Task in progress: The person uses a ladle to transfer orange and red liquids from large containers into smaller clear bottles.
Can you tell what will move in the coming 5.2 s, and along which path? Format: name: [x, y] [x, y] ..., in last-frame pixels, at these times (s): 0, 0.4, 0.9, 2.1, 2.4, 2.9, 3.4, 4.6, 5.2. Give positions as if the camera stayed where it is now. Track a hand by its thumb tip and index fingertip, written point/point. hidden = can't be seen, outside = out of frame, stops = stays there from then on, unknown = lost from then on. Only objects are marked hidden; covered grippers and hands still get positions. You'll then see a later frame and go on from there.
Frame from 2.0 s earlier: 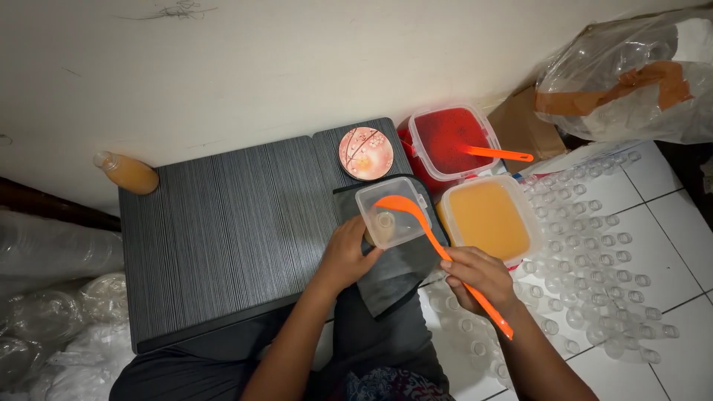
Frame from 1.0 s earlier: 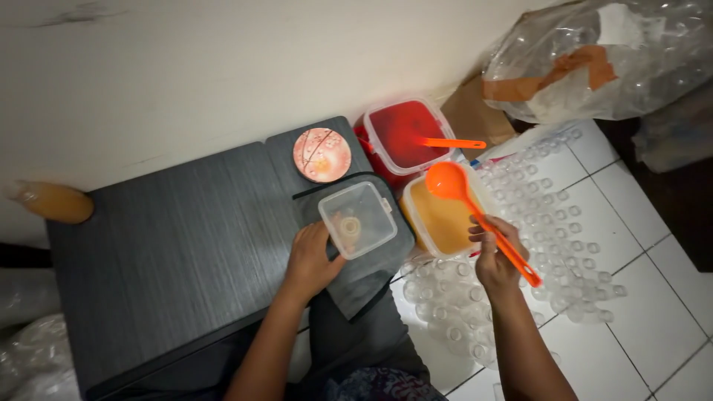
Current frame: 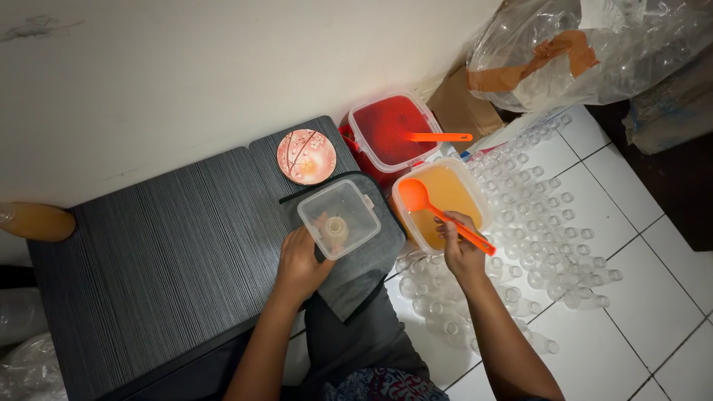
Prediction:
orange plastic ladle: [442, 215] [458, 211] [465, 205] [384, 249] [380, 255] [467, 206] [441, 214] [457, 210] [434, 214]
right hand: [449, 220]/[445, 213] [477, 217]/[467, 208] [493, 217]/[478, 203] [395, 277]/[385, 262] [392, 276]/[383, 269] [481, 221]/[478, 211] [445, 220]/[445, 212] [474, 212]/[466, 205] [466, 223]/[449, 206]

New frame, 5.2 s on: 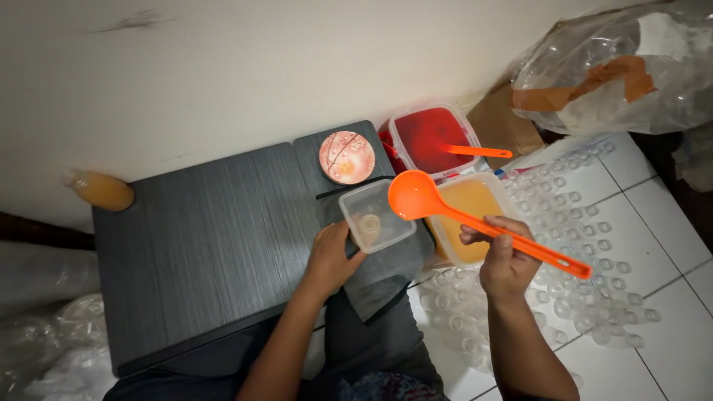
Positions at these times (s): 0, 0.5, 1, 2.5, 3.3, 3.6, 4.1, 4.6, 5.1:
orange plastic ladle: [474, 223] [432, 239] [424, 254] [475, 227] [493, 223] [498, 225] [491, 226] [440, 238] [429, 245]
right hand: [507, 234]/[489, 216] [445, 255]/[437, 238] [433, 280]/[424, 267] [478, 233]/[480, 228] [509, 228]/[503, 221] [517, 229]/[507, 223] [525, 236]/[502, 220] [454, 249]/[447, 232] [436, 266]/[434, 250]

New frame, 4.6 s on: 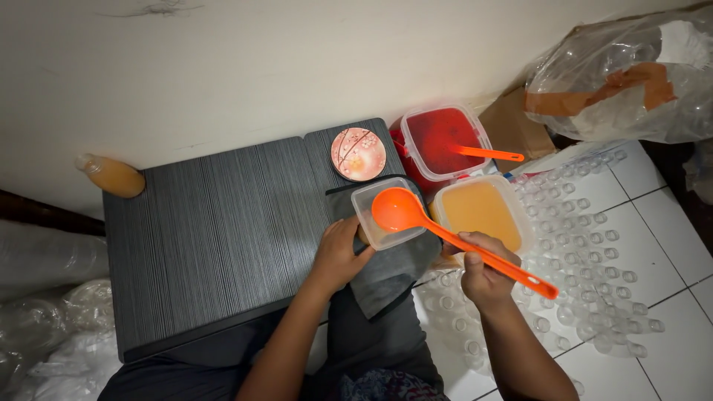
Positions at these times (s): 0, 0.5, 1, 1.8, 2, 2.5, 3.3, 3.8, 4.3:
orange plastic ladle: [451, 238] [440, 245] [429, 256] [490, 234] [482, 232] [480, 230] [507, 227] [491, 226] [447, 237]
right hand: [465, 250]/[458, 233] [447, 267]/[445, 251] [435, 277]/[431, 270] [495, 241]/[495, 236] [481, 240]/[483, 234] [478, 236]/[482, 231] [524, 232]/[519, 227] [523, 243]/[507, 225] [458, 254]/[455, 239]

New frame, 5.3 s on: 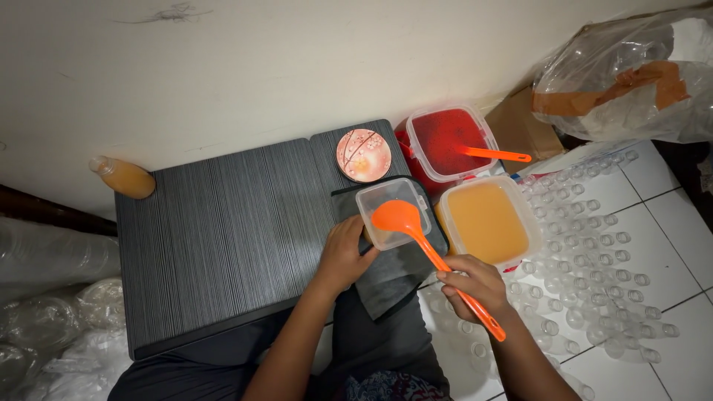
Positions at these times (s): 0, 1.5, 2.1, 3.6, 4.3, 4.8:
orange plastic ladle: [436, 258] [502, 229] [513, 227] [443, 239] [429, 258] [521, 224]
right hand: [444, 290]/[437, 279] [518, 236]/[512, 229] [537, 235]/[528, 227] [459, 259]/[453, 241] [438, 290]/[432, 278] [547, 261]/[539, 243]

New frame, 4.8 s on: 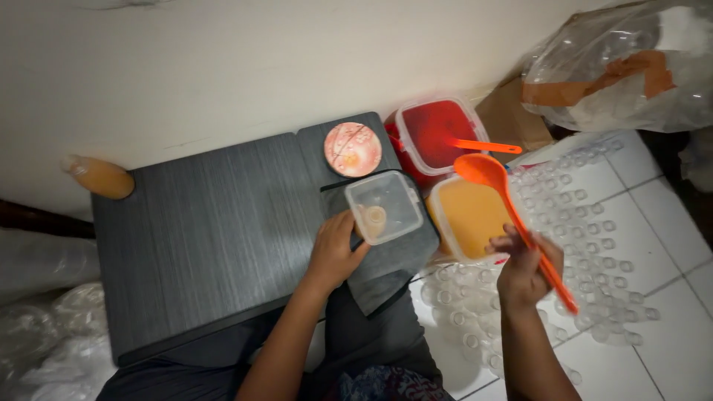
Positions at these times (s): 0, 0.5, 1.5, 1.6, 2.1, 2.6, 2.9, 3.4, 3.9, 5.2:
orange plastic ladle: [514, 216] [487, 220] [500, 220] [502, 217] [509, 213] [453, 218] [445, 221] [440, 226] [432, 244] [509, 220]
right hand: [539, 253]/[531, 234] [491, 228]/[493, 221] [521, 226]/[513, 218] [525, 224]/[517, 216] [549, 226]/[528, 212] [483, 227]/[470, 214] [473, 231]/[462, 219] [461, 239]/[453, 226] [441, 273]/[434, 259] [530, 242]/[520, 233]

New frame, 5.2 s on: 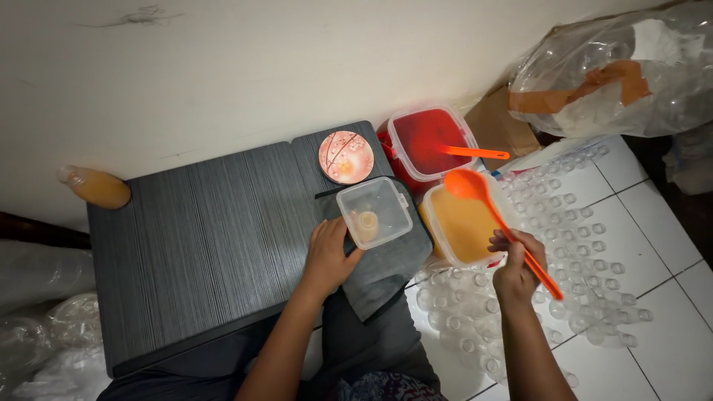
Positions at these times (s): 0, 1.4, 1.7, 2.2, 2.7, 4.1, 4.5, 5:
orange plastic ladle: [500, 222] [496, 225] [502, 222] [501, 220] [441, 223] [424, 252] [417, 258] [512, 228]
right hand: [522, 243]/[512, 234] [512, 230]/[509, 227] [520, 226]/[515, 222] [542, 237]/[520, 218] [467, 235]/[459, 221] [443, 283]/[434, 270] [430, 282]/[428, 274] [532, 253]/[527, 240]

